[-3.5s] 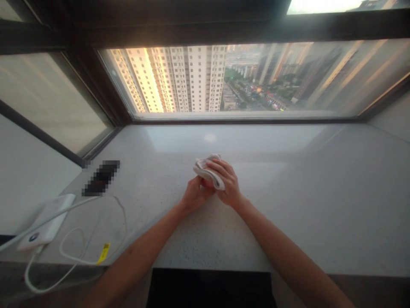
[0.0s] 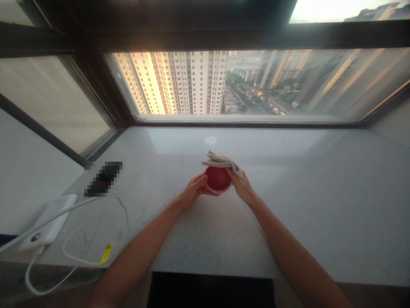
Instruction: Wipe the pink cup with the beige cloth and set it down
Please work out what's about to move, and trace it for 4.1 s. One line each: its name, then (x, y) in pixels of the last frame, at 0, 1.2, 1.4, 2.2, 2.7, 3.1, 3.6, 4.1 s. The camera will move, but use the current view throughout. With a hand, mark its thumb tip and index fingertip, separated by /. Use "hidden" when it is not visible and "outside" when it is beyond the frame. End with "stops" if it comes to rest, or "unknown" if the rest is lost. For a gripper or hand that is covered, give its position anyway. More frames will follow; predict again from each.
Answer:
pink faceted cup: (218, 179) (188, 165) (192, 166) (211, 173) stops
beige cloth: (222, 162) (203, 172) (196, 195) (225, 164) (224, 164) (274, 168) (209, 212) (212, 215)
left hand: (208, 175)/(217, 176) (182, 164)/(187, 162) unknown
right hand: (228, 166)/(220, 157) (201, 188)/(195, 171) (203, 189)/(194, 188) (223, 170)/(221, 159) (225, 168)/(219, 163) (271, 171)/(277, 161) (194, 236)/(204, 202) (235, 170)/(238, 161)

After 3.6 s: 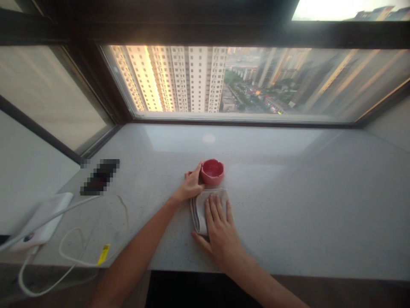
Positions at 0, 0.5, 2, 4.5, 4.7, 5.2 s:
pink faceted cup: (212, 173) (308, 166) stops
beige cloth: (208, 210) (358, 209) stops
left hand: (205, 185)/(206, 164) (195, 173)/(194, 163) stops
right hand: (193, 234)/(204, 200) (234, 168)/(237, 159) (233, 170)/(235, 161) (271, 185)/(272, 172) (239, 170)/(241, 162) (240, 168)/(241, 161)

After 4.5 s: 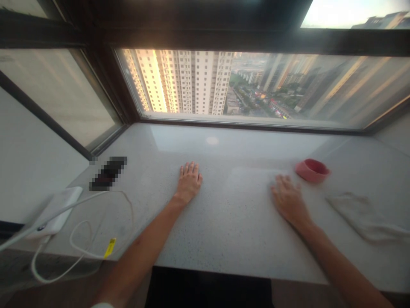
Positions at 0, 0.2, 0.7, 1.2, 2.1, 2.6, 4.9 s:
beige cloth: (365, 217) (365, 217) (365, 217) (365, 217) (365, 217) (365, 217) (186, 191)
left hand: (200, 174)/(198, 165) (199, 174)/(197, 165) (199, 174)/(197, 165) (199, 174)/(197, 165) (199, 175)/(197, 165) (199, 175)/(197, 166) (254, 213)/(263, 207)
right hand: (275, 189)/(276, 176) (242, 173)/(244, 165) (244, 171)/(244, 164) (243, 171)/(244, 164) (244, 172)/(244, 164) (243, 172)/(243, 165) (166, 219)/(165, 198)

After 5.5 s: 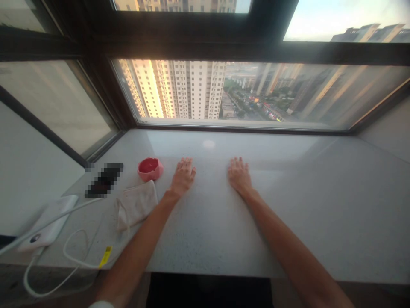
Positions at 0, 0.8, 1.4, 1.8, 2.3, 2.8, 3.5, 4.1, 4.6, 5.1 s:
pink faceted cup: (151, 169) (151, 169) (151, 169) (151, 169) (151, 169) (151, 169) (215, 174) (214, 178) stops
beige cloth: (136, 205) (136, 205) (136, 205) (136, 205) (136, 205) (136, 205) (136, 205) (145, 207) (224, 223) (224, 223)
left hand: (195, 169)/(193, 160) (191, 171)/(188, 163) (191, 171)/(188, 163) (191, 171)/(188, 163) (191, 171)/(188, 163) (172, 161)/(170, 154) (226, 177)/(224, 167) (166, 209)/(155, 197) (210, 190)/(200, 171) (185, 171)/(178, 163)
right hand: (227, 170)/(228, 162) (235, 170)/(237, 164) stops

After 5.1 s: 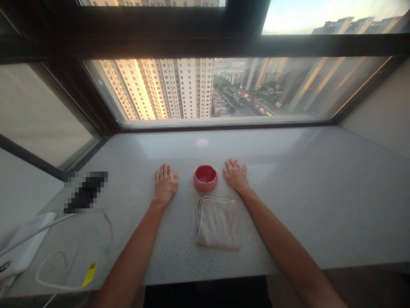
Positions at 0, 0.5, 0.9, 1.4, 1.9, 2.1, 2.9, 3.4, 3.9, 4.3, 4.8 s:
beige cloth: (218, 222) (218, 222) (218, 222) (218, 222) (218, 222) (218, 222) (195, 257) (220, 160) (207, 175) (203, 179) (204, 182)
right hand: (225, 169)/(226, 161) (225, 169)/(227, 161) (225, 168)/(227, 161) (225, 169)/(226, 161) (225, 169)/(226, 161) (225, 169)/(226, 161) (196, 275)/(182, 250) (212, 174)/(210, 155) (201, 186)/(199, 168) (203, 185)/(201, 186) (204, 185)/(202, 187)

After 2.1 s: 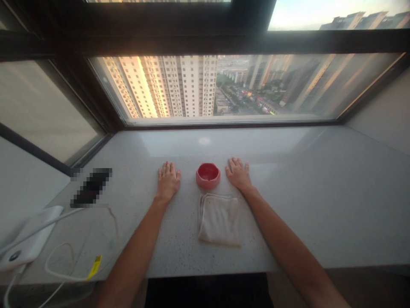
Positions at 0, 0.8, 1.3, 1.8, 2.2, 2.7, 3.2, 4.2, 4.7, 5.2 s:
pink faceted cup: (208, 176) (208, 176) (208, 176) (208, 176) (208, 176) (208, 176) (203, 172) (207, 185) stops
beige cloth: (220, 220) (196, 254) (222, 158) (209, 173) (205, 177) (206, 180) (214, 178) (221, 188) stops
left hand: (178, 171)/(172, 164) (178, 171)/(171, 164) (178, 171)/(172, 164) (178, 172)/(172, 164) (178, 172)/(172, 164) (178, 171)/(172, 164) (199, 179)/(202, 163) (210, 200)/(208, 174) stops
right hand: (227, 167)/(229, 160) (197, 270)/(184, 246) (214, 171)/(213, 152) (204, 184)/(201, 166) (206, 183)/(203, 184) (206, 183)/(204, 185) (202, 178)/(204, 176) (217, 171)/(213, 177) stops

